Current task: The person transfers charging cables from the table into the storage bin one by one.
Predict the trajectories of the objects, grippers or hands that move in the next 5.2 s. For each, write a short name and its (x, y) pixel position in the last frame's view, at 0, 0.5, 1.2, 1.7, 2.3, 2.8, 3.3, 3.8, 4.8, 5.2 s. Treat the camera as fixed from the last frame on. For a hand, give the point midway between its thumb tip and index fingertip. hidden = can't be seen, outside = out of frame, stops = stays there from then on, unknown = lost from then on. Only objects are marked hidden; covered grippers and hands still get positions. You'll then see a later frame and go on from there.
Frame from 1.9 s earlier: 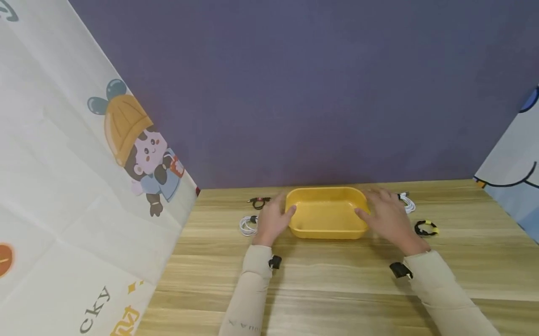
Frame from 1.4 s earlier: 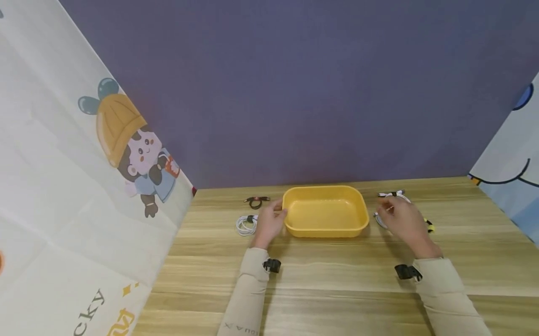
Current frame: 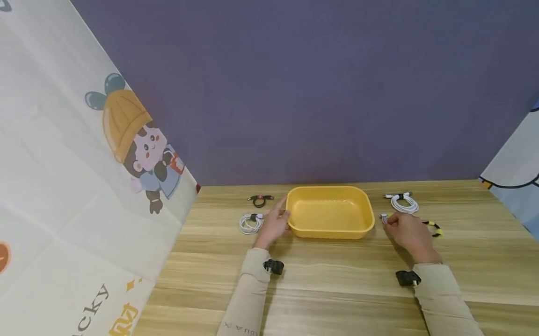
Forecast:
small gray coiled cable: (386, 220) (385, 220) (386, 217) (386, 213) (382, 206) (374, 202) (367, 203) (359, 205) (351, 210) (350, 211)
right hand: (391, 226) (391, 229) (392, 224) (392, 217) (389, 210) (380, 209) (373, 211) (365, 214) (358, 218) (356, 219)

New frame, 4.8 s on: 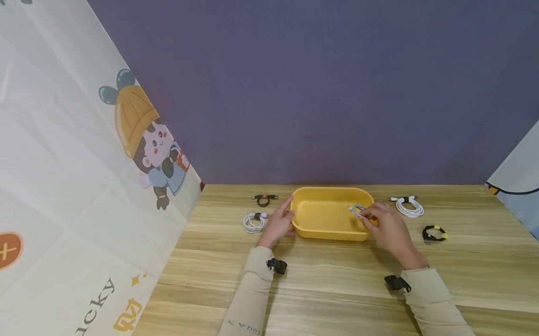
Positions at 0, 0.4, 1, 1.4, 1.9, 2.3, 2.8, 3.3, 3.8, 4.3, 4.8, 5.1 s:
small gray coiled cable: (358, 211) (357, 212) (356, 215) (356, 217) (355, 220) (354, 223) (352, 224) (350, 225) (349, 226) (349, 227) (350, 227) (356, 226)
right hand: (364, 220) (363, 221) (363, 223) (364, 223) (362, 226) (360, 228) (363, 227) (362, 228) (358, 232) (360, 233) (362, 231) (357, 222)

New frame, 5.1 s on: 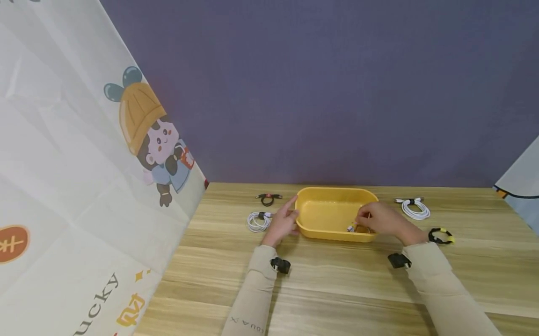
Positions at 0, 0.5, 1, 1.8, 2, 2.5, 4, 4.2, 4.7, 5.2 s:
white coiled cable with black strap: (415, 208) (415, 208) (415, 208) (411, 205) (411, 204) (410, 205) (408, 203) (406, 202) (409, 196) (403, 193)
right hand: (361, 223) (393, 202) (406, 209) (411, 213) (411, 213) (413, 218) (413, 210) (412, 208) (415, 201) (410, 198)

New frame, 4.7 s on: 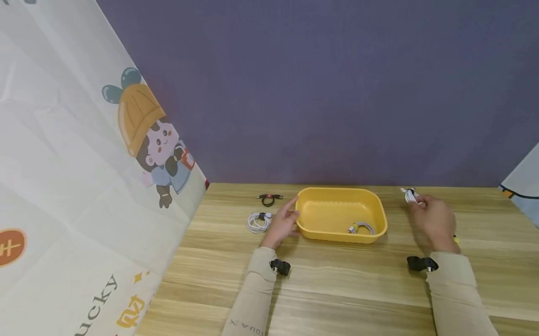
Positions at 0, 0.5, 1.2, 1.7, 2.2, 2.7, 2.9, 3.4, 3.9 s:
white coiled cable with black strap: (411, 197) (405, 194) (398, 193) (392, 193) (386, 193) (378, 194) (374, 195) (371, 195) (366, 196)
right hand: (418, 202) (412, 199) (406, 199) (399, 199) (394, 200) (386, 201) (383, 201) (379, 202) (374, 204)

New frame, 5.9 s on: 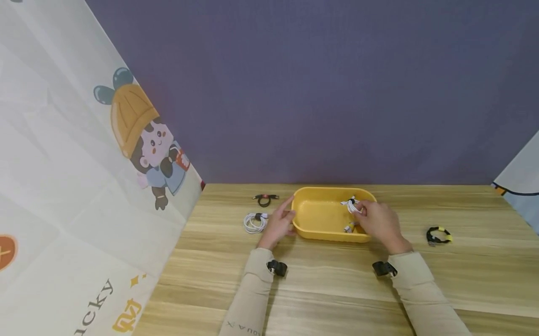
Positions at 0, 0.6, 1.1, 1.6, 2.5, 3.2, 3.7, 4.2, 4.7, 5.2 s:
right hand: (359, 212) (358, 215) (356, 215) (356, 218) (362, 223) (354, 219) (356, 220) stops

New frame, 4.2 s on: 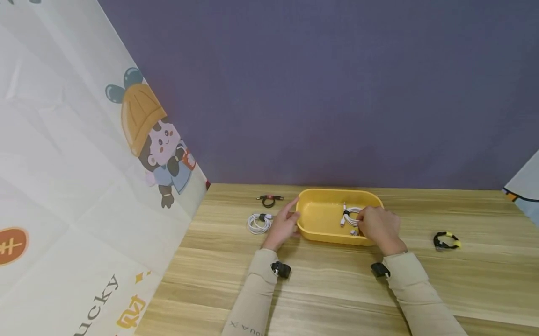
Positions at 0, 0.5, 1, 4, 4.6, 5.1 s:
black and yellow coiled cable: (446, 241) (446, 241) (446, 241) (446, 241) (434, 238) (424, 227)
right hand: (363, 225) (363, 227) (364, 223) (439, 231) (432, 231) (432, 233)

